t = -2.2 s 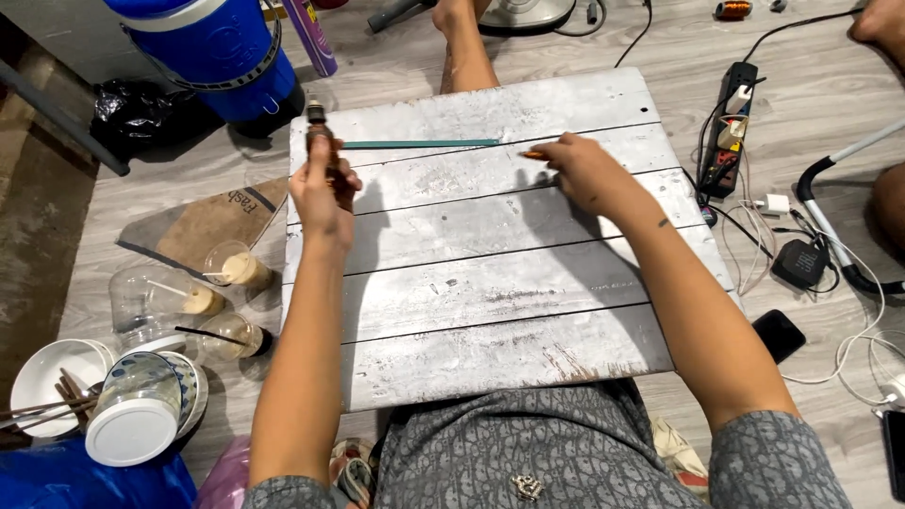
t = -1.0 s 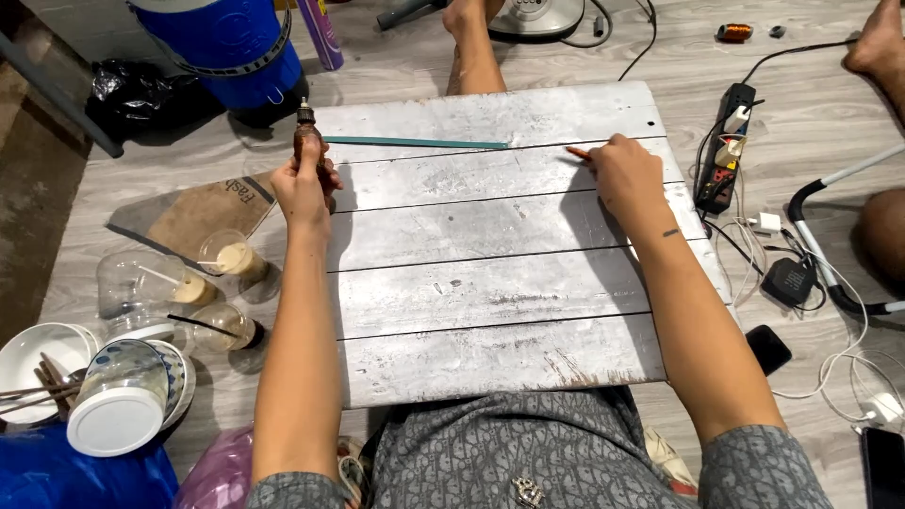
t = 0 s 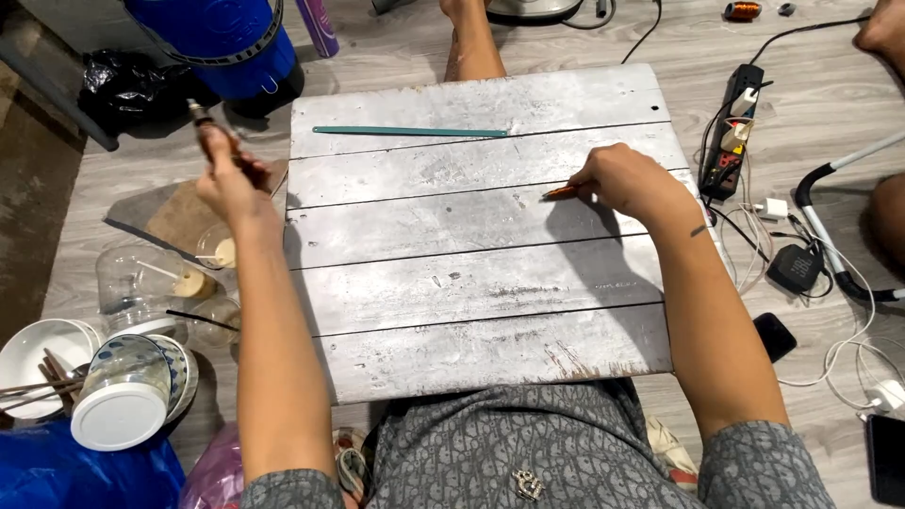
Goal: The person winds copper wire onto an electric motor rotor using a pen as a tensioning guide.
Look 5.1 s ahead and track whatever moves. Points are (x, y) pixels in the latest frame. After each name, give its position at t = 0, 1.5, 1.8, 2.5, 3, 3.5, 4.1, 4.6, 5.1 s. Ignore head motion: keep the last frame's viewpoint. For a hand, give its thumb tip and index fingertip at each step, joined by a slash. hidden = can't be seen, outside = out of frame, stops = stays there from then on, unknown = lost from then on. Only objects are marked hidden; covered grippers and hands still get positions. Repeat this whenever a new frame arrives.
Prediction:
copper-wound motor rotor: (223, 140) (468, 199) (482, 232) (456, 194) (474, 231) (456, 200) (473, 238) (457, 204) (453, 193)
pen wrapped with copper wire: (594, 185) (606, 199) stops
left hand: (211, 127)/(236, 145) (444, 211)/(467, 184) (454, 236)/(461, 205) (438, 200)/(432, 177) (450, 230)/(455, 201) (445, 202)/(437, 184) (451, 236)/(455, 203) (449, 205)/(463, 195) (464, 207)/(460, 209)
right hand: (588, 196)/(565, 184) (482, 215)/(481, 222) (488, 207)/(488, 210) (475, 224)/(479, 225) (495, 213)/(487, 209) (472, 226)/(475, 215) (488, 214)/(487, 199) (472, 231)/(479, 222) (479, 219)/(489, 194)

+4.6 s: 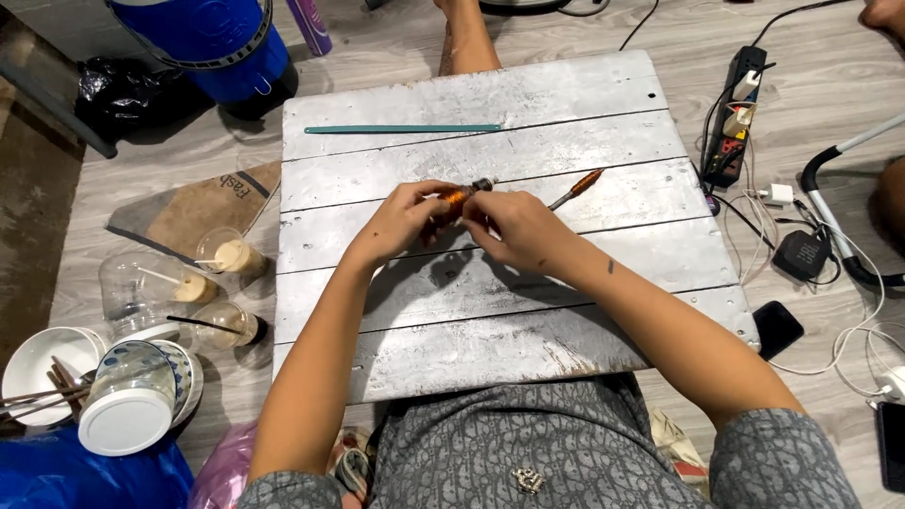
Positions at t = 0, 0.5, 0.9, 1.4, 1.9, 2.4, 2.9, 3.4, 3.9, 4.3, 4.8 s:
copper-wound motor rotor: (452, 202) (448, 192) (452, 202) (455, 215) (434, 172) (424, 157) (425, 160) (466, 229) (454, 202) (448, 178) (429, 170)
pen wrapped with copper wire: (564, 199) (564, 199) (564, 199) (564, 199) (564, 199) (564, 199) (564, 199) (564, 199) (564, 199) (564, 199) (508, 182)
left hand: (445, 204)/(459, 194) (459, 206)/(456, 207) (460, 222)/(456, 203) (467, 235)/(465, 218) (449, 191)/(442, 178) (434, 169)/(435, 181) (426, 170)/(433, 175) (459, 239)/(453, 216) (464, 220)/(462, 201) (458, 189)/(457, 196) (449, 178)/(442, 174)
right hand: (468, 229)/(475, 221) (476, 217)/(485, 191) (465, 228)/(470, 164) (475, 242)/(447, 190) (465, 209)/(468, 183) (471, 203)/(462, 205) (476, 198)/(470, 209) (482, 215)/(478, 209) (474, 215)/(481, 207) (472, 219)/(479, 210) (507, 215)/(487, 200)

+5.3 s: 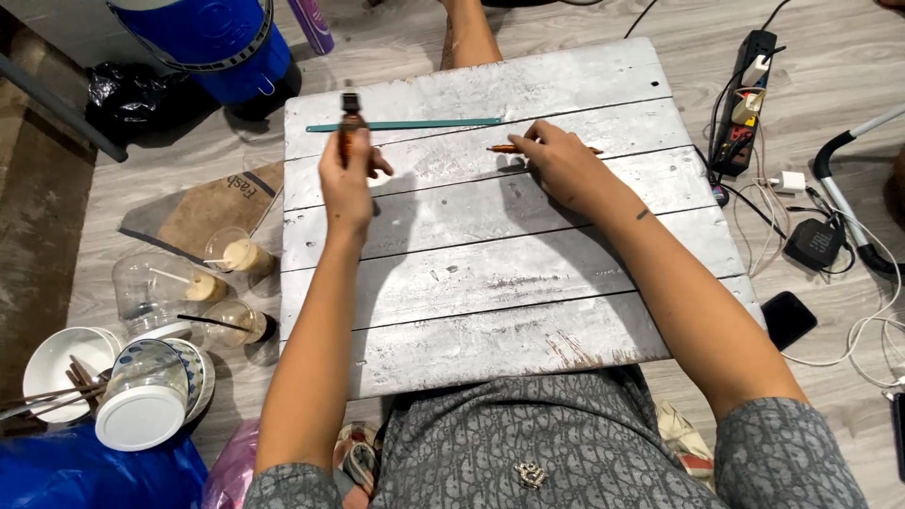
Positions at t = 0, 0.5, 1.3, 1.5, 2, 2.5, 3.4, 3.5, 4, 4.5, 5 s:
copper-wound motor rotor: (351, 133) (262, 148) (189, 182) (185, 178) (254, 101) (441, 167) (457, 208) (446, 196) (460, 215) (445, 193) (459, 230)
pen wrapped with copper wire: (546, 150) (635, 120) (642, 122) (642, 125) (576, 167) (585, 166) stops
left hand: (366, 131)/(374, 139) (257, 137)/(276, 146) (160, 173)/(196, 179) (159, 167)/(192, 177) (243, 89)/(267, 94) (458, 178)/(446, 169) (475, 233)/(451, 196) (464, 218)/(438, 185) (464, 237)/(443, 195) (456, 220)/(437, 185) (463, 257)/(458, 218)
right hand: (539, 166)/(508, 141) (624, 132)/(600, 107) (635, 130)/(614, 111) (633, 130)/(614, 113) (578, 170)/(551, 162) (468, 206)/(454, 220) (468, 207)/(468, 198) (468, 214)/(473, 203) (476, 212)/(480, 216) (469, 219)/(476, 210) (471, 211)/(470, 210)

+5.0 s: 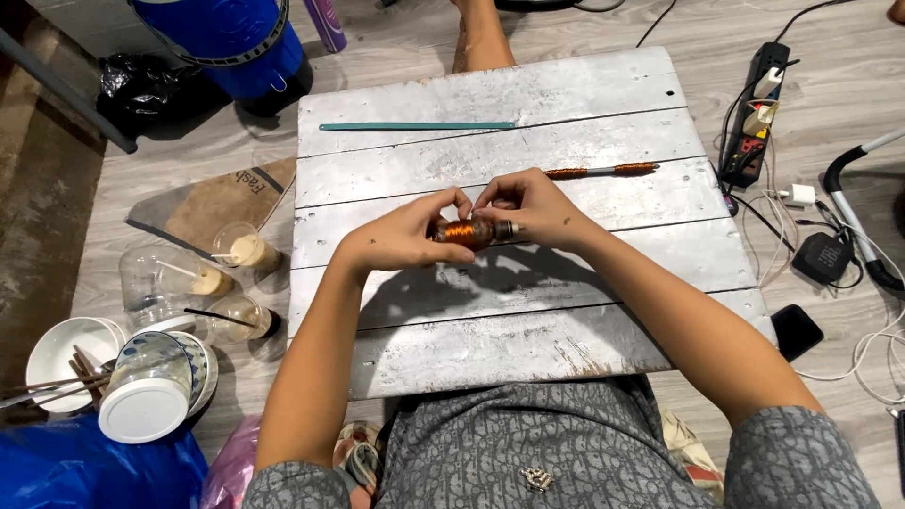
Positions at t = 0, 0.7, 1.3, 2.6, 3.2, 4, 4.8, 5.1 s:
copper-wound motor rotor: (468, 232) (451, 187) (470, 233) (468, 237) (457, 191) (433, 165) (352, 135) (341, 130)
pen wrapped with copper wire: (600, 171) (600, 171) (600, 171) (600, 171) (600, 171) (517, 191) (543, 162) (549, 160)
left hand: (471, 259)/(466, 220) (465, 210)/(440, 180) (472, 256)/(470, 219) (475, 268)/(464, 233) (473, 208)/(465, 200) (453, 174)/(443, 182) (364, 127)/(373, 149) (348, 124)/(362, 142)
right hand: (479, 213)/(478, 212) (477, 218)/(488, 213) (483, 205)/(482, 206) (484, 220)/(489, 216) (481, 219)/(488, 209) (513, 200)/(507, 190) (560, 180)/(537, 162) (540, 164)/(537, 149)

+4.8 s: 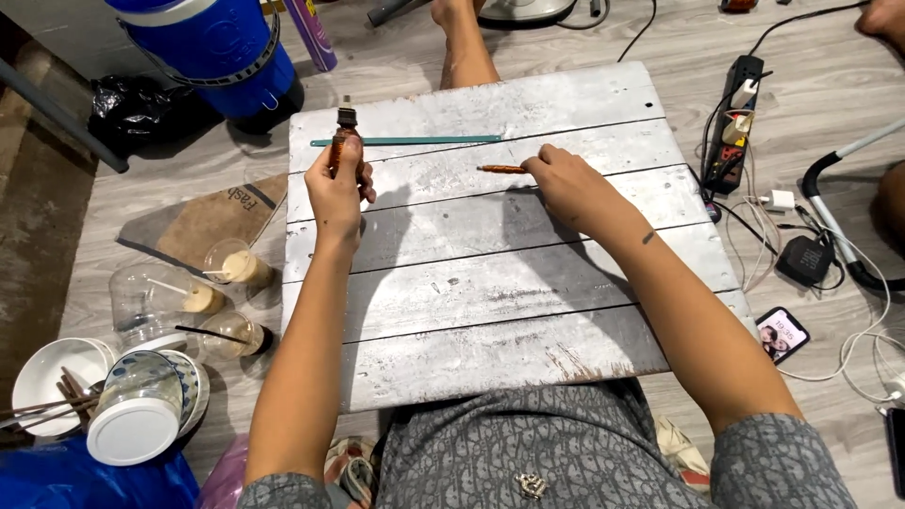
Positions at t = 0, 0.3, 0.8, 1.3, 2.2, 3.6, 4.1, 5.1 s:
copper-wound motor rotor: (345, 146) (334, 141) (270, 149) (261, 148) (270, 138) (476, 246) (466, 232) (452, 214)
pen wrapped with copper wire: (532, 170) (538, 168) (554, 169) (557, 157) (541, 185) stops
left hand: (356, 138)/(366, 160) (341, 136)/(354, 153) (259, 130)/(283, 142) (249, 135)/(275, 145) (259, 126)/(280, 132) (462, 245)/(468, 228) (468, 232)/(459, 223) (434, 197)/(445, 195)
right hand: (548, 188)/(526, 170) (529, 172)/(526, 158) (552, 178)/(549, 175) (560, 162)/(557, 156) (531, 192)/(530, 179) (483, 226)/(482, 222) (475, 226)/(481, 216) (471, 230)/(469, 233)

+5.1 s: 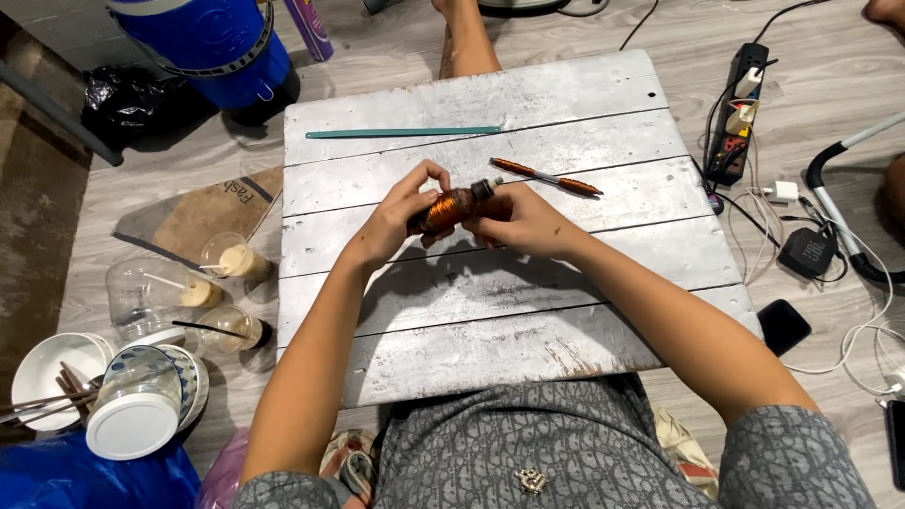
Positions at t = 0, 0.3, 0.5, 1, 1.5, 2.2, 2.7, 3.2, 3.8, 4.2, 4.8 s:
copper-wound motor rotor: (450, 208) (462, 237) (466, 244) (447, 201) (450, 202) (461, 232) (450, 201) (447, 188) (411, 163) (377, 154) (348, 152)
pen wrapped with copper wire: (546, 178) (546, 178) (546, 178) (546, 178) (546, 178) (546, 178) (546, 178) (500, 207) (486, 201) (512, 172) (513, 161)
left hand: (431, 190)/(442, 189) (452, 218)/(461, 219) (463, 231)/(465, 229) (433, 190)/(448, 186) (431, 184)/(437, 170) (460, 218)/(458, 198) (439, 193)/(446, 207) (457, 190)/(455, 210) (425, 166)/(426, 183) (377, 145)/(393, 154) (339, 136)/(363, 145)
right hand: (469, 224)/(468, 227) (488, 226)/(476, 214) (482, 213)/(483, 207) (471, 222)/(477, 212) (478, 223)/(473, 215) (472, 225)/(479, 217) (470, 228)/(482, 219) (473, 225)/(479, 214) (493, 205)/(486, 193) (523, 184)/(516, 171) (523, 168)/(529, 162)

